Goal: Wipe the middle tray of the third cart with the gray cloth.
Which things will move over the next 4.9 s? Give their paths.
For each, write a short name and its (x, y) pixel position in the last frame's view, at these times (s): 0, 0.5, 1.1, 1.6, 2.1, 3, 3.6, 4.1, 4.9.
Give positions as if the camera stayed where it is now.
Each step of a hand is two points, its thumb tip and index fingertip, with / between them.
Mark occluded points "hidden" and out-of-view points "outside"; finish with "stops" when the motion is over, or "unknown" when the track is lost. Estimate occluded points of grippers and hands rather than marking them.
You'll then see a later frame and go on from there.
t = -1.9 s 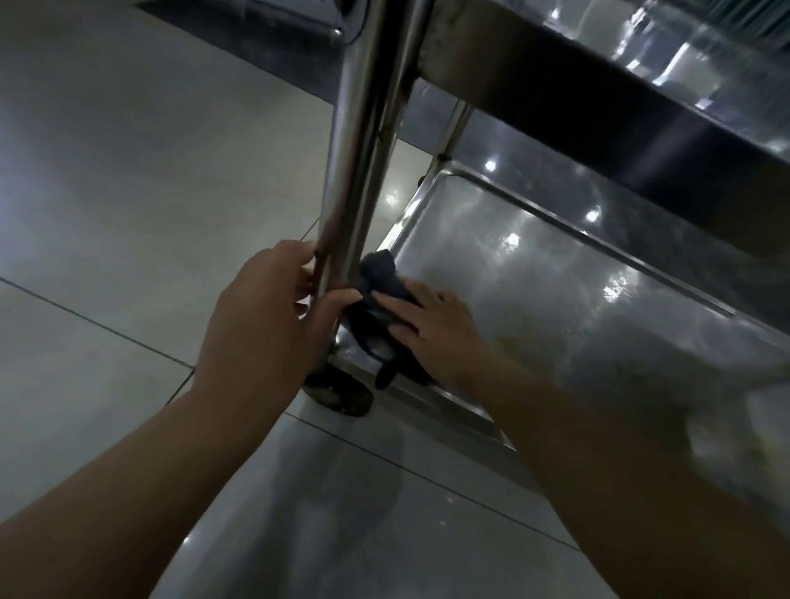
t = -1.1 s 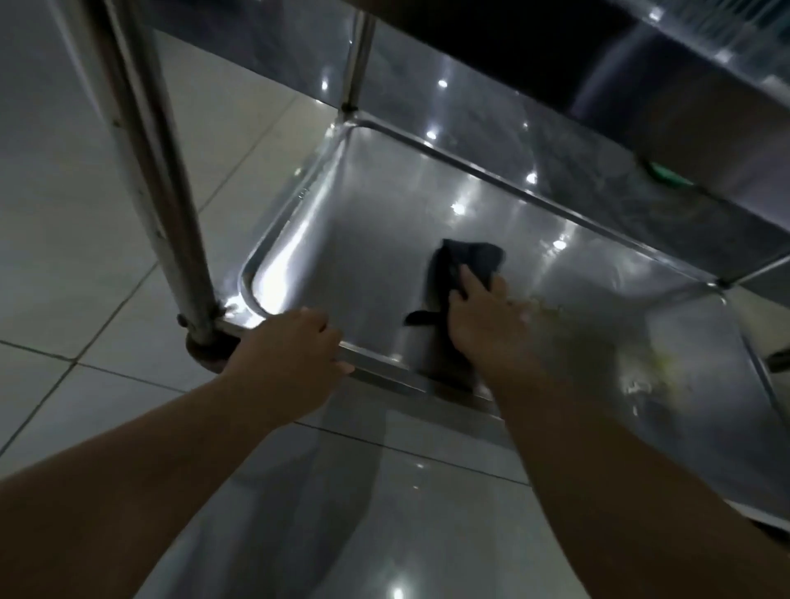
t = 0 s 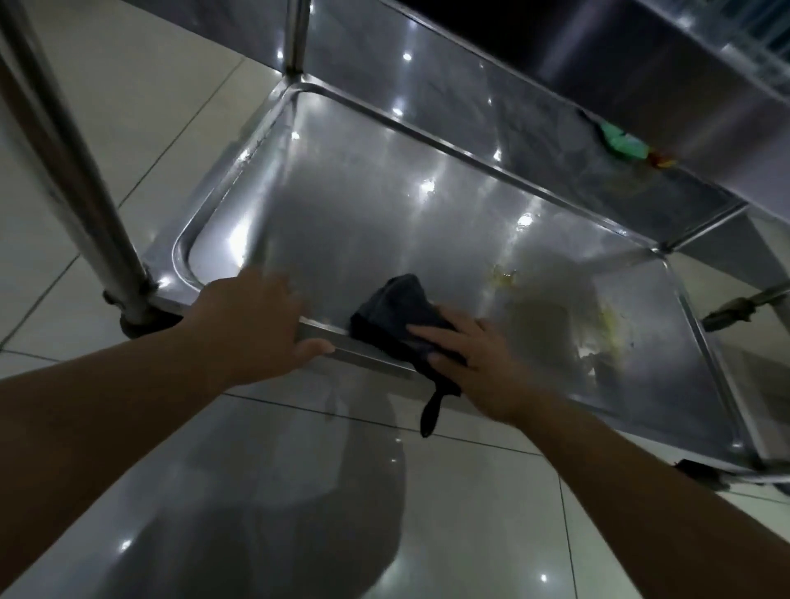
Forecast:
gray and purple two-sided cloth: (405, 327) (444, 308) (528, 321) (554, 338) (571, 346) (566, 341) (640, 383) (673, 372) (684, 396)
left hand: (336, 340)/(295, 306) (430, 368)/(377, 337) (443, 376)/(374, 339) (509, 387)/(458, 351) (517, 387)/(461, 368) (546, 381)/(526, 364) (579, 392)/(565, 361) (591, 391)/(559, 376) (633, 415)/(603, 400)
right hand: (428, 351)/(409, 325) (463, 323)/(444, 295) (541, 330)/(531, 303) (570, 347)/(557, 320) (588, 357)/(575, 328) (580, 357)/(566, 328) (660, 403)/(644, 374) (684, 383)/(681, 357) (697, 418)/(693, 387)

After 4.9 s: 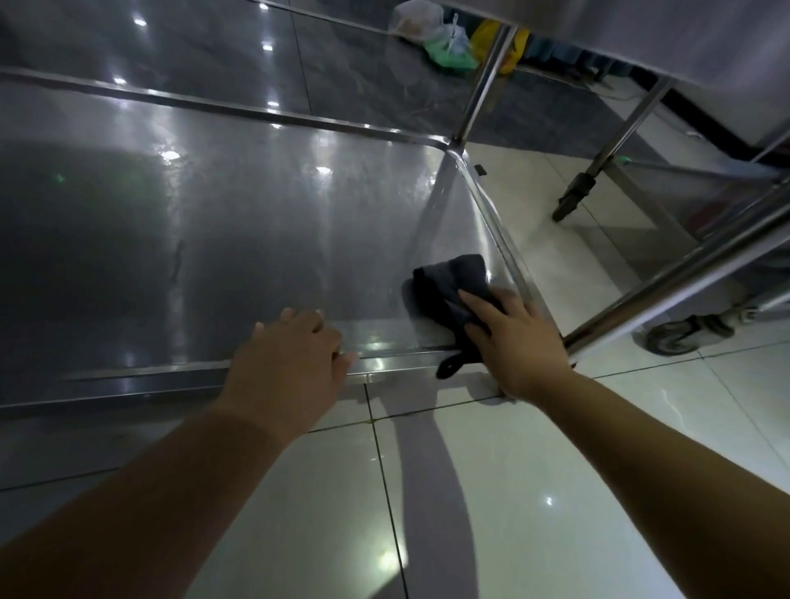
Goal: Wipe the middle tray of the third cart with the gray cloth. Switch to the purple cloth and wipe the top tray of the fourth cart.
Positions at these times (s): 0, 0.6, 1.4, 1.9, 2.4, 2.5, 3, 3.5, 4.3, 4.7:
gray and purple two-sided cloth: (457, 296) (471, 291) (272, 321) (89, 401) hidden hidden hidden hidden hidden hidden
left hand: (352, 346)/(339, 338) (264, 366)/(251, 357) (8, 381)/(40, 360) outside unknown
right hand: (472, 317)/(467, 282) (473, 308)/(480, 279) (258, 350)/(282, 320) (76, 435)/(115, 402) unknown

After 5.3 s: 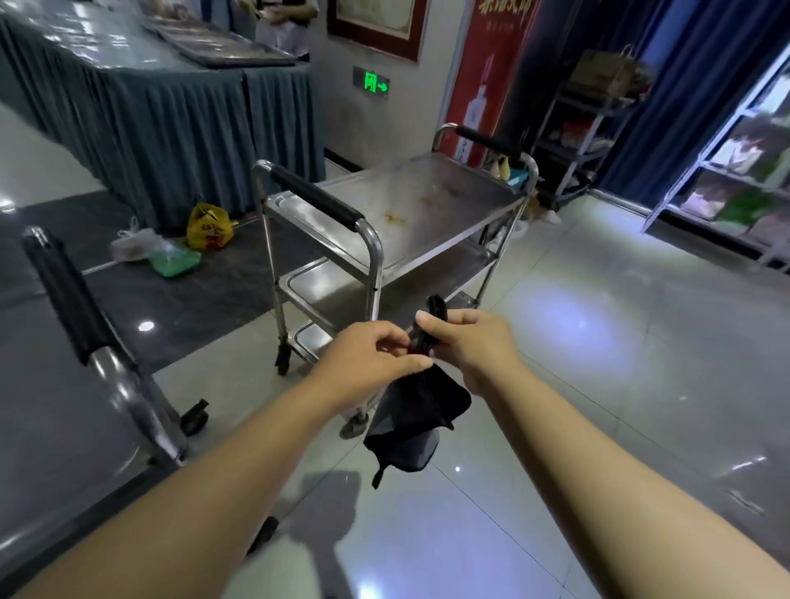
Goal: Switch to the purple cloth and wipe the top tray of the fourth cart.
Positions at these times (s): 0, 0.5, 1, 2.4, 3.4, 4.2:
gray and purple two-sided cloth: (413, 401) (425, 324) (509, 281) (484, 186) (461, 157) (461, 158)
left hand: (428, 358)/(417, 346) (416, 274)/(437, 278) (535, 223)/(536, 231) (448, 141)/(454, 139) (425, 122)/(422, 114) (417, 148)/(419, 138)
right hand: (412, 319)/(418, 329) (482, 286)/(467, 273) (537, 242)/(543, 225) (521, 181)/(521, 174) (494, 127)/(486, 124) (480, 120)/(477, 122)

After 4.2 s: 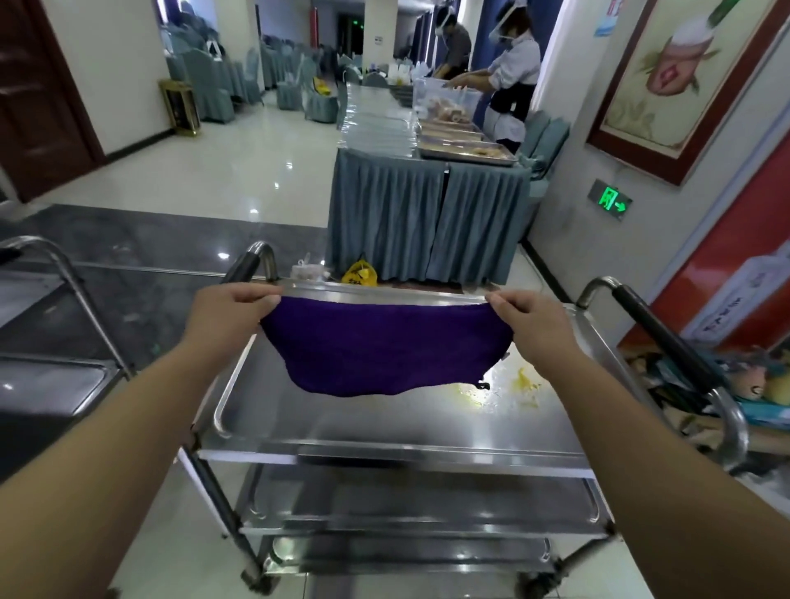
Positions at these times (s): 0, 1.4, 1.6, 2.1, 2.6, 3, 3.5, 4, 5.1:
gray and purple two-sided cloth: (383, 346) (378, 357) (383, 360) (397, 363) (370, 388) (332, 348) (325, 263) (303, 298) (309, 308)
left hand: (277, 298)/(282, 285) (379, 310)/(390, 315) (385, 319)/(399, 331) (359, 355)/(358, 347) (352, 406)/(351, 356) (327, 340)/(326, 326) (259, 264)/(246, 247) (254, 268)/(241, 249) (235, 291)/(222, 270)
right hand: (491, 295)/(480, 296) (381, 354)/(376, 314) (396, 341)/(390, 312) (440, 307)/(431, 298) (397, 409)/(389, 359) (346, 362)/(346, 345) (327, 270)/(336, 259) (292, 296)/(300, 277) (290, 310)/(299, 295)

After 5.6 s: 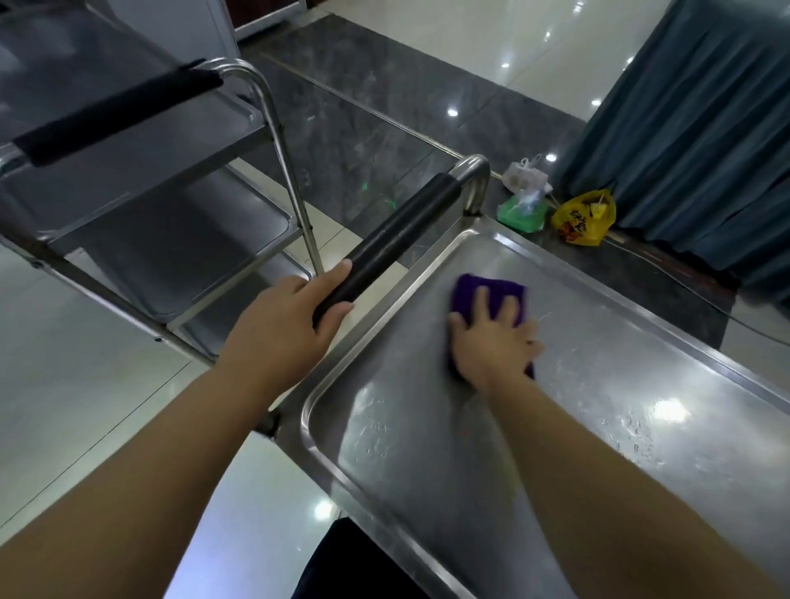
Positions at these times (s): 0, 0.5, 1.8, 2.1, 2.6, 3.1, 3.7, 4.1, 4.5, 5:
gray and purple two-sided cloth: (489, 319) (484, 346) (380, 507) (535, 526) (531, 438) (570, 424) (573, 400) (616, 335) (627, 315) (673, 363)
left hand: (349, 301)/(348, 254) (333, 311)/(331, 267) (334, 410)/(359, 384) (364, 422)/(376, 406) (373, 436)/(381, 403) (395, 403)/(381, 398) (480, 335)/(479, 307) (489, 336)/(482, 326) (486, 339)/(478, 326) (495, 334)/(476, 327)
right hand: (458, 311)/(485, 286) (454, 336)/(483, 309) (366, 523)/(385, 465) (504, 495)/(549, 475) (496, 422)/(529, 393) (537, 414)/(560, 380) (546, 402)/(558, 364) (586, 318)/(615, 299) (603, 298)/(636, 283) (650, 349)/(686, 335)

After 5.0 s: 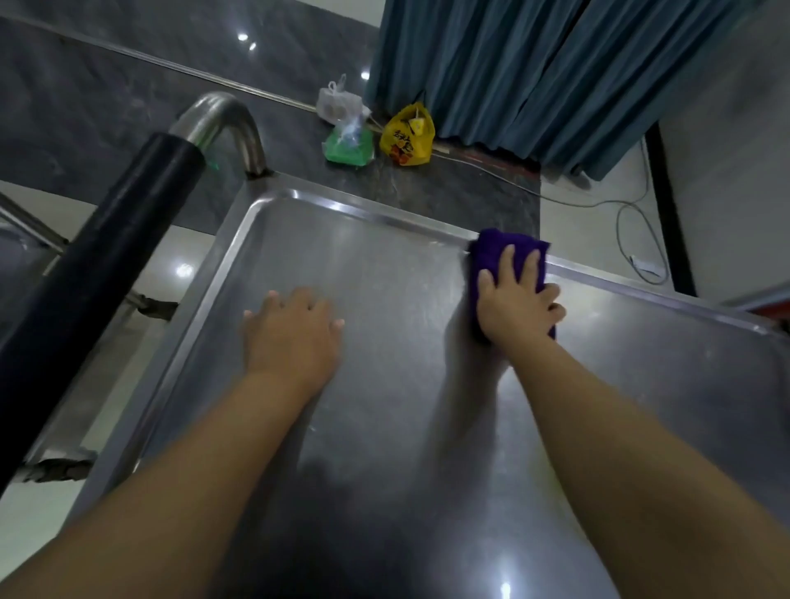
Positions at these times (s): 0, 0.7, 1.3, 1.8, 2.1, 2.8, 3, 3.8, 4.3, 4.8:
gray and purple two-sided cloth: (509, 279) (555, 296) (513, 401) (599, 396) (574, 482) (589, 509) (562, 542) outside outside (669, 485)
left hand: (333, 320)/(312, 318) (419, 340)/(409, 302) (418, 339)/(408, 300) (463, 502)/(431, 454) (442, 484)/(432, 435) (429, 548)/(432, 495) (414, 572)/(420, 512) (439, 579)/(415, 543) (544, 524)/(535, 480) (550, 504)/(534, 470)
right hand: (487, 273)/(511, 247) (533, 284)/(553, 260) (502, 426)/(494, 376) (576, 394)/(589, 355) (570, 502)/(552, 447) (574, 516)/(577, 462) (529, 546)/(543, 486) outside/(665, 554) outside/(683, 551) (662, 494)/(660, 444)

